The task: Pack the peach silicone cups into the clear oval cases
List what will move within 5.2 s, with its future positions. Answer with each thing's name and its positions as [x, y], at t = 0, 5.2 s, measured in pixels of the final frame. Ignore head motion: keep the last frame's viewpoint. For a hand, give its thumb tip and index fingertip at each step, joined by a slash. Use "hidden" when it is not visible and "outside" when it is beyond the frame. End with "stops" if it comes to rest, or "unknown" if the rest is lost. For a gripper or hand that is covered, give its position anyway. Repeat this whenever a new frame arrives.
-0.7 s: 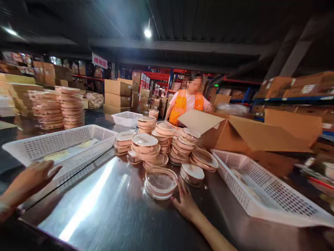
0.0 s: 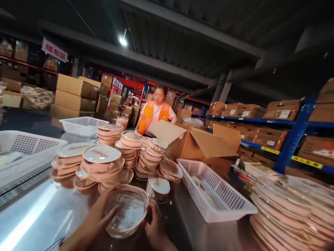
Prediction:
clear oval case with peach rim: [127, 211] outside
right hand: [142, 218]/[144, 210] outside

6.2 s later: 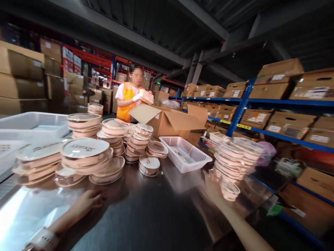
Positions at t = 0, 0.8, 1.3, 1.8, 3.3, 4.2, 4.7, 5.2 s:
clear oval case with peach rim: [85, 152] [89, 151] [112, 165] [122, 178] hidden [65, 200] [126, 210] [107, 235]
nested peach silicone cups: hidden hidden [113, 168] [122, 179] [136, 192] [169, 148] [187, 156] [187, 156]
right hand: [203, 181]/[202, 173] [90, 165]/[88, 147] [127, 175]/[110, 179] [127, 189]/[131, 199] [135, 187]/[139, 195] [171, 154]/[170, 159] [136, 184]/[133, 186] [130, 205]/[127, 209]

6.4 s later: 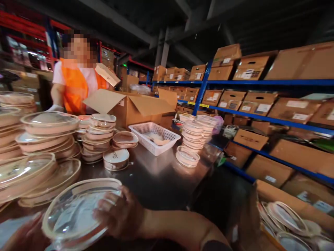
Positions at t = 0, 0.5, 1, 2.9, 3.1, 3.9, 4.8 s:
clear oval case with peach rim: [82, 212] [187, 149] [184, 148] [187, 146] stops
clear oval case with peach rim: [23, 178] [23, 178] [23, 178] [87, 198] [78, 190] [63, 206] [75, 213]
peach silicone cup: hidden hidden hidden [89, 197] [84, 188] [73, 201] [82, 211]
yellow branded card with sachet: hidden hidden outside [59, 216] [53, 207] [50, 209] [64, 216]
right hand: [101, 227]/[93, 214] [193, 154]/[193, 148] [186, 147]/[183, 144] unknown

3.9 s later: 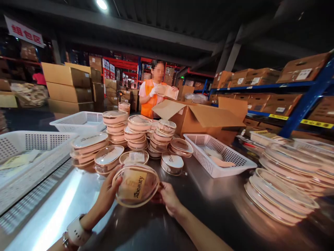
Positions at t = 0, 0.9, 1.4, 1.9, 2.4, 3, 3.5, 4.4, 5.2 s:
clear oval case with peach rim: [136, 185] [141, 197] [145, 198] [113, 191] [81, 184] stops
peach silicone cup: [144, 187] [147, 199] [152, 199] [154, 190] [146, 214] [149, 198] [158, 175] [171, 167] [148, 186]
peach silicone cup: hidden hidden hidden hidden hidden hidden [138, 186] [154, 207] [148, 246]
yellow branded card with sachet: [133, 185] [139, 195] [142, 197] [152, 178] [142, 189] [158, 167] [157, 168] stops
left hand: [122, 174]/[123, 165] [127, 173]/[132, 175] [131, 177]/[134, 175] unknown
right hand: [155, 180]/[154, 188] [149, 195]/[152, 188] [153, 196]/[149, 185] [162, 180]/[158, 177] [148, 194]/[154, 172] [160, 177]/[154, 176] [164, 183]/[161, 182] [178, 170]/[179, 166] [159, 179]/[157, 177]

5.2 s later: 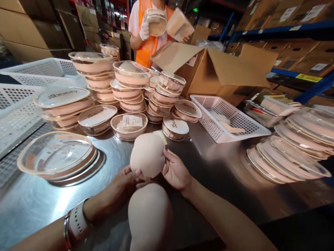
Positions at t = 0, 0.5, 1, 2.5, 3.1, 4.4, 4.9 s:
peach silicone cup: [148, 155] [137, 159] [132, 159] [135, 162] [139, 170] [130, 176] [132, 191]
peach silicone cup: [150, 218] [138, 218] [148, 220] [146, 225] [150, 222] [140, 236] [190, 138]
left hand: [144, 171]/[146, 172] [138, 169]/[139, 164] [126, 158]/[129, 143] [143, 181]/[144, 188] [131, 180]/[140, 180] [137, 197]/[152, 186] [126, 149]/[121, 152]
right hand: [162, 147]/[159, 145] [142, 187]/[140, 188] [143, 192]/[141, 193] [140, 185]/[138, 188] [143, 191]/[153, 202] [132, 214]/[142, 225] [213, 138]/[205, 138]

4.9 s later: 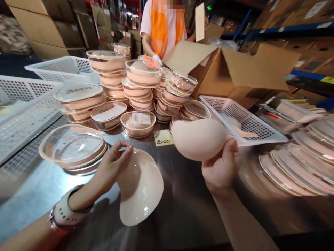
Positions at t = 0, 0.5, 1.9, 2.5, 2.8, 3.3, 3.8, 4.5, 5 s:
peach silicone cup: [140, 187] [143, 188] [144, 180] [143, 182] [133, 161] [138, 156] [150, 166] [141, 163] [138, 164]
peach silicone cup: [200, 139] [143, 169] [149, 179] [149, 180] [144, 164] [151, 165] [191, 141] [163, 156] [151, 169]
yellow branded card with sachet: [163, 138] [163, 138] [170, 138] [151, 173] [147, 151] [157, 155] [199, 142] [172, 145] [154, 155]
left hand: [136, 145]/[130, 148] [137, 144]/[138, 149] [139, 167]/[146, 156] [143, 159]/[144, 152] [134, 147]/[132, 141] [143, 153]/[146, 148] [138, 149]/[142, 152] [134, 147]/[141, 146] [130, 150]/[146, 150]
right hand: [226, 140]/[216, 139] [152, 188]/[149, 190] [178, 146]/[174, 146] [158, 164]/[152, 166] [156, 165]/[158, 143] [161, 158]/[164, 143] [189, 148]/[180, 144] [172, 150]/[169, 150] [165, 152]/[164, 161]

